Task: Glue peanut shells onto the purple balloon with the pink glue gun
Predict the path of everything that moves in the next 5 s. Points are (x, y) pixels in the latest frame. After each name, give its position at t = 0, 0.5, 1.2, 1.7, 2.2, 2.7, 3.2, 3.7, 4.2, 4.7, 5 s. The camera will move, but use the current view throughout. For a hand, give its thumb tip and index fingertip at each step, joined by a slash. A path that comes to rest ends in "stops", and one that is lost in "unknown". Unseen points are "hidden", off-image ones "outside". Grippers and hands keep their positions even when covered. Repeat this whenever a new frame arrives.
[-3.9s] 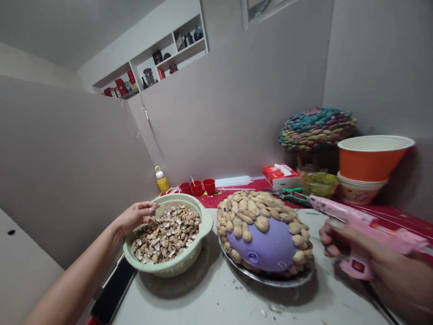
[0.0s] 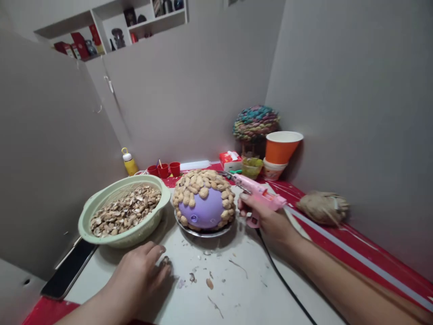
pink glue gun: (259, 194) (274, 187) (262, 213) (259, 222) (245, 232) (245, 243) stops
peanut shell: (165, 262) (173, 257) (233, 233) (223, 233) (189, 205) (192, 209) (193, 210) (194, 212) stops
left hand: (163, 266)/(167, 260) (180, 264)/(180, 254) (241, 236)/(233, 227) (228, 238)/(222, 232) (191, 207)/(183, 200) (195, 212)/(189, 205) (196, 213)/(189, 206) (198, 215)/(191, 207) (197, 215)/(192, 206) (199, 216)/(193, 207) (198, 214)/(192, 204)
right hand: (238, 194)/(240, 204) (253, 187)/(250, 199) (235, 221)/(239, 223) (232, 232)/(239, 232) (228, 242)/(236, 245) (228, 253)/(248, 254) (228, 249)/(250, 254) (228, 247)/(251, 254) (228, 248)/(252, 253) (228, 245)/(248, 250) (228, 244)/(249, 249)

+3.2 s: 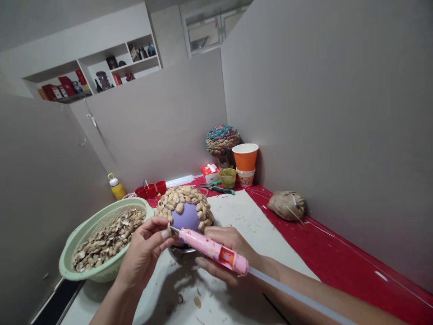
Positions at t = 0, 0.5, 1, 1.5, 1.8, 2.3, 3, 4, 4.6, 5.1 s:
left hand: (170, 230)/(166, 224) (172, 231)/(168, 225) (172, 232)/(168, 224) (172, 232)/(169, 225) (172, 231)/(168, 222) (169, 229)/(165, 219) (166, 227)/(163, 216) (169, 226)/(164, 215) (172, 228)/(166, 215) (168, 225)/(162, 213)

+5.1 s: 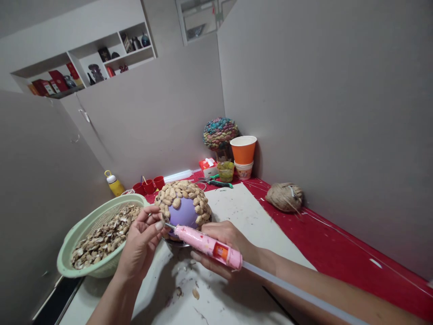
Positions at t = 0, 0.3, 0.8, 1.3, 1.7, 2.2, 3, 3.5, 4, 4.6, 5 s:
pink glue gun: (207, 246) (206, 247) (205, 245) (221, 221) (220, 213) (220, 214) (222, 211) (214, 180) (184, 186) (185, 191) (184, 193)
peanut shell: (162, 219) (162, 218) (160, 216) (159, 216) (168, 211) (171, 207) (172, 210) (164, 211) (156, 216) (164, 211) (163, 210)
left hand: (164, 221)/(158, 209) (163, 219)/(157, 207) (161, 219)/(155, 207) (161, 216)/(153, 211) (172, 213)/(166, 214) (172, 209)/(171, 213) (173, 215)/(172, 211) (165, 213)/(166, 209) (155, 219)/(156, 215) (162, 210)/(164, 213) (162, 211)/(165, 215)
right hand: (194, 254)/(213, 253) (194, 252)/(214, 253) (192, 255)/(213, 253) (204, 222)/(211, 230) (207, 215)/(220, 226) (205, 217)/(213, 223) (209, 213)/(212, 219) (198, 183)/(203, 193) (173, 196)/(176, 193) (173, 202)/(174, 197) (171, 202)/(173, 197)

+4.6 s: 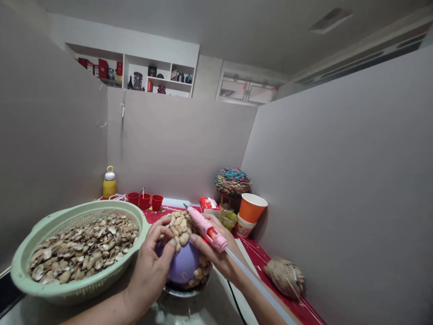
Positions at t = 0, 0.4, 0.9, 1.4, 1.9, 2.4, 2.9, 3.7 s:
pink glue gun: (206, 228) (205, 230) (202, 233) (201, 233) (202, 232) (202, 233) (202, 233) (238, 235)
left hand: (173, 238)/(174, 243) (173, 240)/(174, 245) (172, 238)/(172, 235) (174, 240)/(174, 235) (174, 246)/(176, 239) (173, 248)/(175, 239) (173, 250)/(176, 242) (166, 258)/(149, 222)
right hand: (191, 235)/(191, 229) (189, 235)/(188, 229) (186, 239)/(189, 231) (186, 239)/(191, 235) (186, 239)/(192, 236) (187, 239)/(191, 234) (186, 240)/(190, 233) (221, 234)/(222, 234)

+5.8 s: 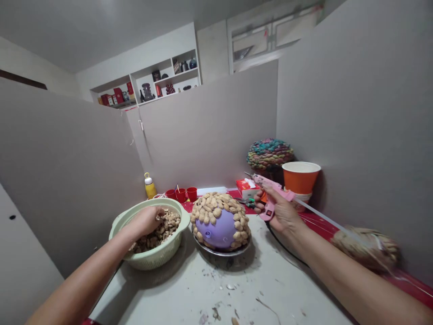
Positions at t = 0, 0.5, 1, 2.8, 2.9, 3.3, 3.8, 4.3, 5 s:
pink glue gun: (274, 189) (272, 188) (271, 194) hidden (265, 203) (275, 201) (260, 239) (255, 245) (252, 247)
peanut shell: hidden hidden (181, 208) (207, 207) (208, 208) (208, 208) (205, 229) (207, 234) (207, 234)
left hand: (159, 221)/(165, 221) (164, 215)/(162, 210) (186, 206)/(179, 207) (211, 211)/(205, 202) (212, 211)/(206, 203) (212, 212)/(205, 203) (206, 233)/(201, 226) stops

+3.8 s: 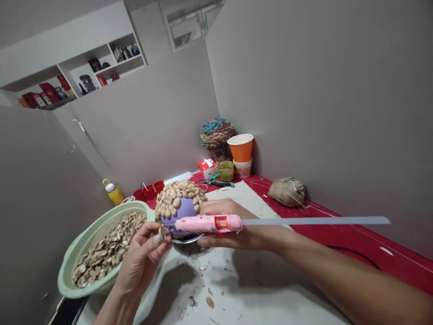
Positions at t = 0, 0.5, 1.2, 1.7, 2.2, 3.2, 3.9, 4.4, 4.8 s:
pink glue gun: (208, 224) (207, 231) stops
right hand: (196, 242)/(195, 235) (195, 251)/(202, 241) (194, 248)/(208, 242) stops

